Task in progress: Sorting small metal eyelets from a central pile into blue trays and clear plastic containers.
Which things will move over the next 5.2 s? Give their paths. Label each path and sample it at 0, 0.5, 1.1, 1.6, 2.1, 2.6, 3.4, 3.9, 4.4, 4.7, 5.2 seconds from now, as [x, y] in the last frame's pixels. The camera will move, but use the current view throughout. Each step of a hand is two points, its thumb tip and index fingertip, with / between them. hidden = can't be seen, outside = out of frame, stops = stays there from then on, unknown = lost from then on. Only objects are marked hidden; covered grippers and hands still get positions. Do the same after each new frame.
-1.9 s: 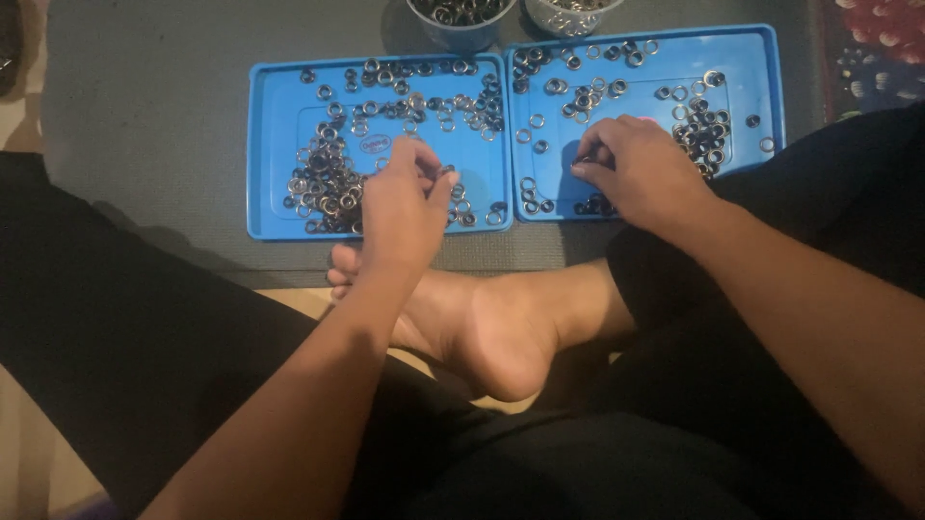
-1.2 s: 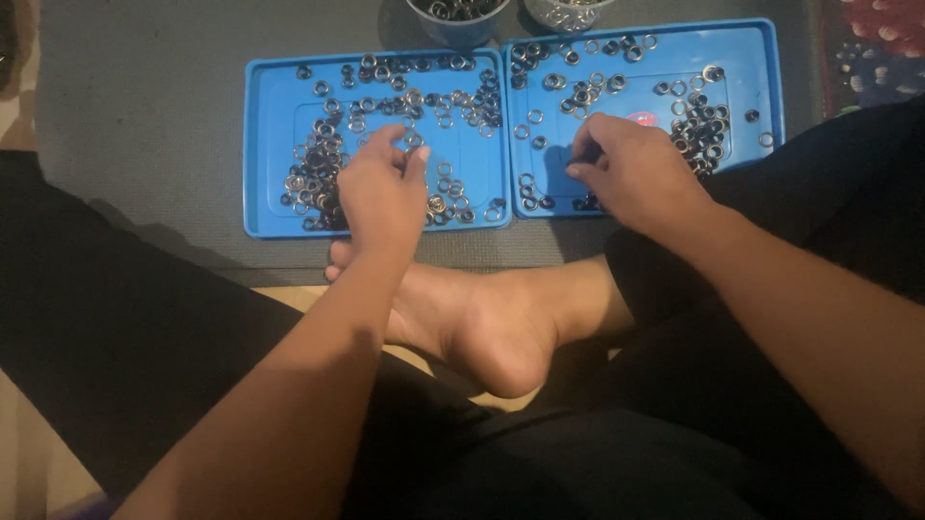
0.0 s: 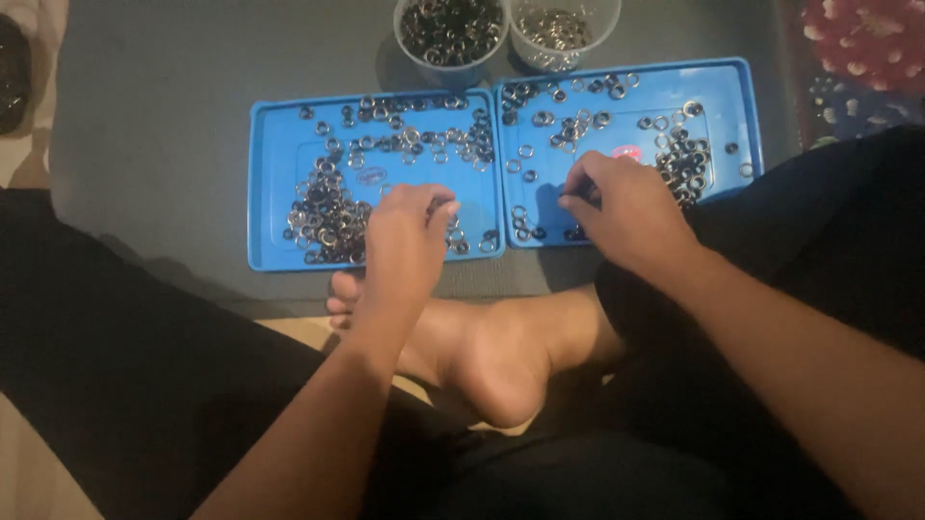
bunch of silver eyelet rings: [435, 207] [442, 215] [438, 206] [460, 173] [546, 10] hidden hidden hidden hidden hidden hidden
bunch of silver eyelet rings: [584, 194] [594, 175] outside [587, 3] hidden hidden hidden hidden hidden hidden hidden
left hand: [456, 204]/[448, 198] [460, 217]/[457, 209] [455, 212]/[448, 202] [479, 175]/[471, 162] [562, 8]/[548, 0] [521, 84]/[504, 97] [452, 225]/[432, 204] [461, 218]/[426, 190] [398, 203]/[395, 192] [420, 214]/[414, 197] [430, 207]/[409, 202]
right hand: [572, 206]/[572, 191] [580, 188]/[582, 176] outside [573, 17]/outside [654, 98]/[633, 79] [609, 156]/[589, 147] [576, 189]/[570, 172] [580, 186]/[574, 171] stops

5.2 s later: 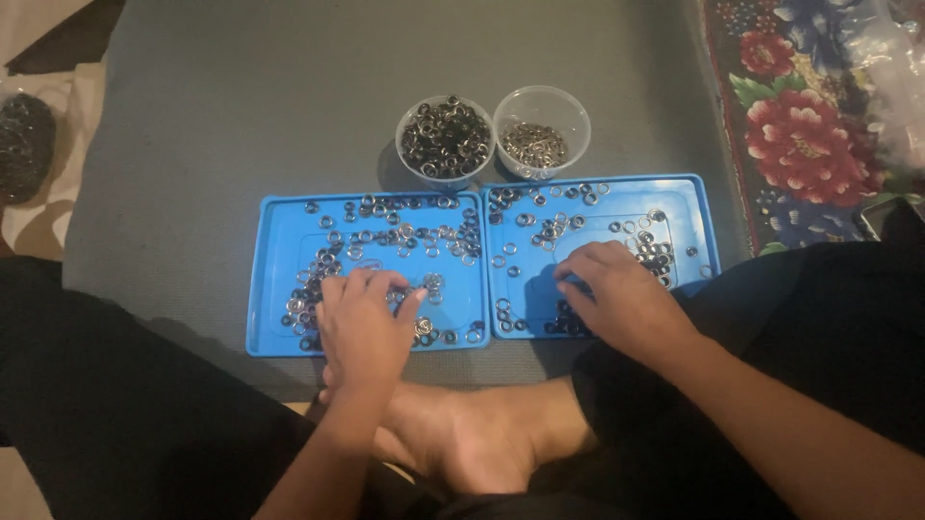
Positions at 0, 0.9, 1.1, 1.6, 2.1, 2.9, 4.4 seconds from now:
bunch of silver eyelet rings: hidden hidden hidden hidden hidden [404, 291] [426, 292]
left hand: [422, 296]/[403, 291] [405, 290]/[397, 296] [409, 285]/[404, 295] [416, 302]/[402, 297] [419, 297]/[407, 294] [413, 302]/[403, 291] [440, 313]/[428, 292]

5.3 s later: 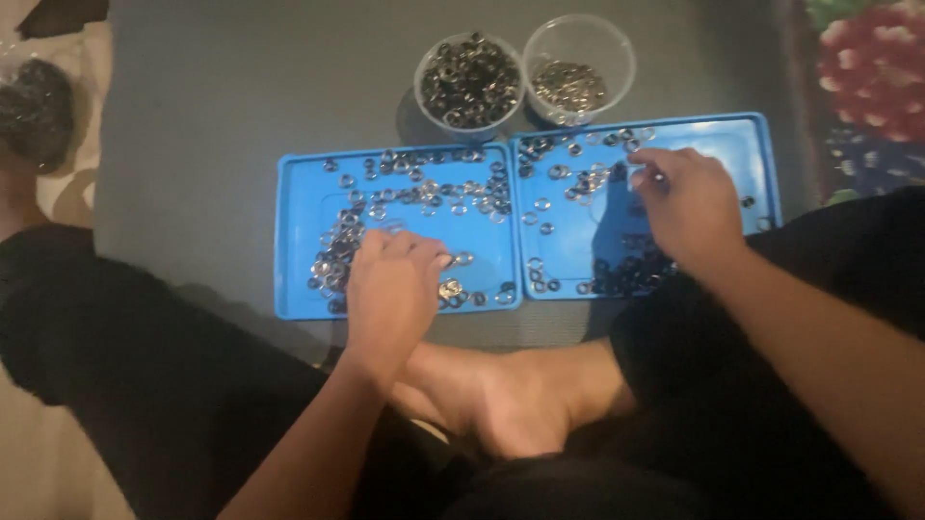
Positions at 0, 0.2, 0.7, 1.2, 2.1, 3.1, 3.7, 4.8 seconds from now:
bunch of silver eyelet rings: [445, 259] [444, 254] [464, 235] [520, 215] [532, 186] hidden [503, 215] [473, 193]
bunch of silver eyelet rings: hidden [618, 169] [612, 173] [632, 180] [606, 184] [601, 190] [608, 195] [593, 237]
left hand: [449, 260]/[443, 261] [448, 255]/[444, 254] [464, 231]/[467, 230] [520, 217]/[521, 215] [535, 217]/[530, 206] [547, 209]/[539, 201] [514, 222]/[504, 214] [481, 204]/[469, 190]
right hand: [637, 182]/[635, 166] [621, 174]/[626, 164] [614, 187]/[615, 162] [637, 190]/[635, 176] [609, 187]/[619, 180] [602, 197]/[605, 185] [612, 201]/[611, 192] [592, 246]/[588, 234]

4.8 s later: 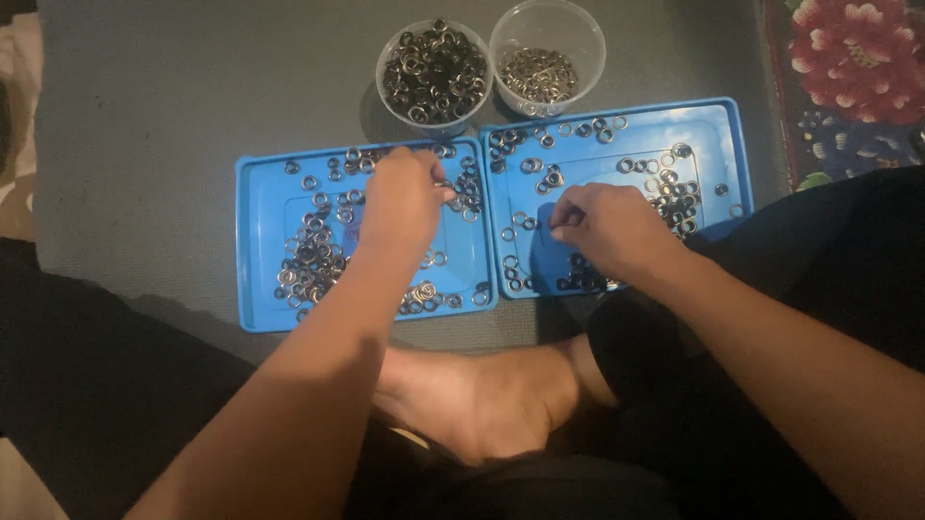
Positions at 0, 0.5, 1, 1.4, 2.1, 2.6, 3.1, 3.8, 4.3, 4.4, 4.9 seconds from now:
bunch of silver eyelet rings: [442, 185] [441, 199] [446, 204] [410, 227] [409, 282] [417, 272] [426, 252] [485, 199] [549, 28] [552, 31] [547, 67]
bunch of silver eyelet rings: [564, 225] [540, 217] [532, 218] [535, 202] [506, 213] [503, 223] [526, 234] [552, 193] [582, 40] [581, 35] [590, 72]
left hand: [451, 195]/[438, 182] [448, 208]/[443, 188] [445, 208]/[435, 206] [422, 237]/[411, 225] [408, 293]/[414, 275] [423, 284]/[420, 273] [428, 263]/[429, 255] [497, 211]/[493, 199] [545, 37]/[546, 34] [540, 35]/[540, 29] [546, 69]/[539, 69]
right hand: [563, 235]/[559, 223] [541, 232]/[545, 209] [529, 230]/[538, 217] [531, 209]/[536, 198] [504, 221]/[508, 209] [503, 233]/[506, 221] [526, 249]/[533, 241] [552, 205]/[557, 197] [590, 47]/[582, 40] [592, 39]/[580, 31] [593, 77]/[584, 83]

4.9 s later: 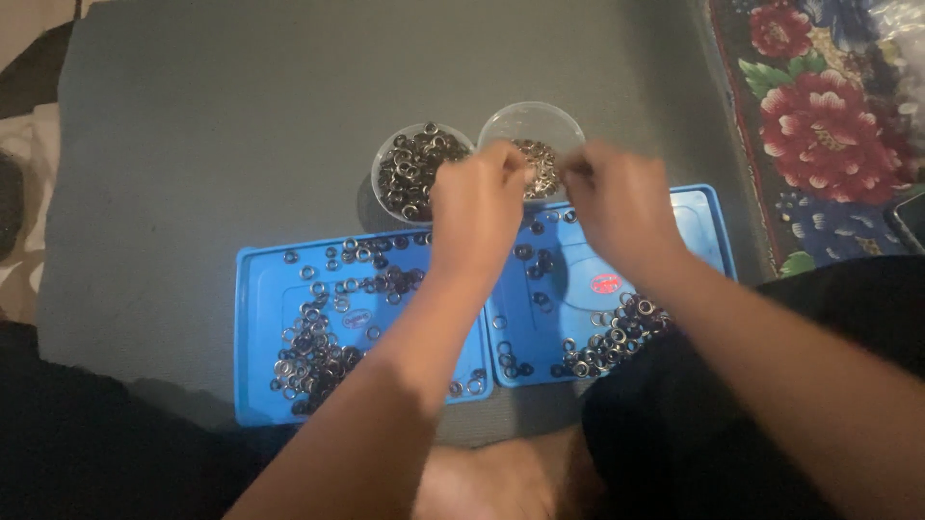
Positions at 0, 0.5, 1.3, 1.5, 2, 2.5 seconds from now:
left hand: [524, 170]/[517, 169] [440, 349]/[427, 319] [422, 358]/[420, 347] [451, 371]/[429, 344] [447, 378]/[440, 354] [428, 358]/[402, 326]
right hand: [569, 175]/[561, 178] [526, 345]/[509, 302] [550, 324]/[539, 313] [523, 372]/[519, 342] [537, 355]/[532, 347] [539, 355]/[535, 332]

